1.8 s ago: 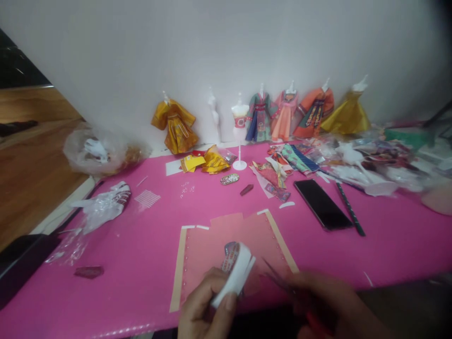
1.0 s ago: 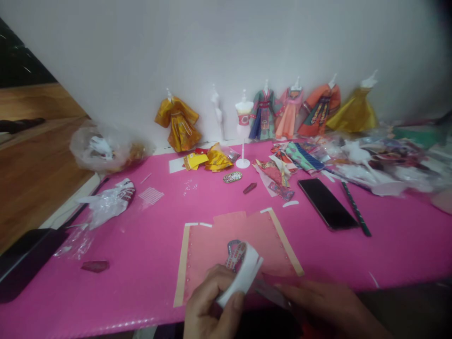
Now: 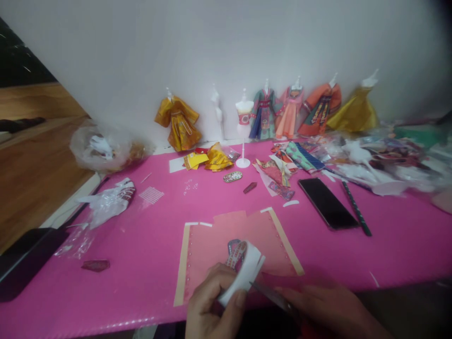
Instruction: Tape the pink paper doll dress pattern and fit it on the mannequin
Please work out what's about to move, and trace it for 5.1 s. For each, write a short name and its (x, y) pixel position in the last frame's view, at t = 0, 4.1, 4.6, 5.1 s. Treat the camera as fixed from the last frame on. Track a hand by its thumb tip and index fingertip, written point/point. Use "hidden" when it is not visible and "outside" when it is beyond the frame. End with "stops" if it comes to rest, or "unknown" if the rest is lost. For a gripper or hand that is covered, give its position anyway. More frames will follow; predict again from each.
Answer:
white tape roll: (241, 273) hidden (234, 282) (238, 284)
red-handled scissors: (290, 308) (319, 237) (318, 235) (326, 242)
right hand: outside/(265, 286) (323, 241)/(316, 230) (322, 239)/(317, 230) (286, 272)/(287, 286)

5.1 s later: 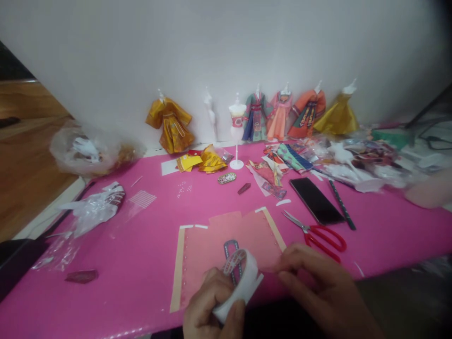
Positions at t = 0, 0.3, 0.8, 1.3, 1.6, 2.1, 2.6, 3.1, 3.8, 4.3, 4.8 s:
white tape roll: (235, 284) (237, 285) (241, 284) (245, 286) (245, 289) (181, 246) (129, 254) stops
small white tape strip: hidden hidden (266, 305) (269, 297) (278, 282) (291, 228) (280, 226) (274, 213) (248, 209) stops
left hand: (237, 290)/(232, 319) (242, 293)/(236, 321) (245, 292)/(240, 319) (248, 294)/(237, 322) (245, 297)/(229, 322) (177, 254)/(182, 261) (147, 258)/(149, 261) (205, 258)/(206, 260) (255, 249)/(259, 239) (256, 245)/(259, 237) (257, 245)/(259, 236)
right hand: (281, 268)/(283, 282) (269, 278)/(271, 286) (279, 299)/(287, 318) (279, 288)/(289, 305) (284, 272)/(299, 288) (311, 228)/(300, 234) (297, 227)/(287, 231) (285, 213)/(278, 219) (263, 202)/(256, 210) (260, 204)/(254, 209) (259, 204)/(253, 214)

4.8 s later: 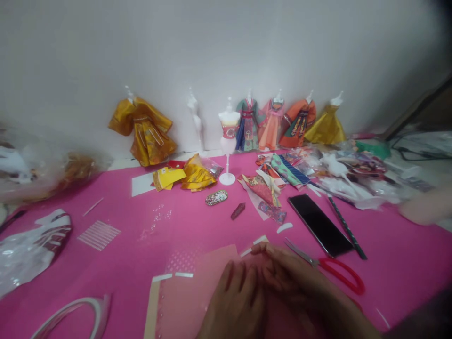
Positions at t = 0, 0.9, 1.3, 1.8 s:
left hand: (261, 297)/(263, 281) (261, 299)/(265, 280) (260, 298)/(263, 281) (262, 304)/(252, 273)

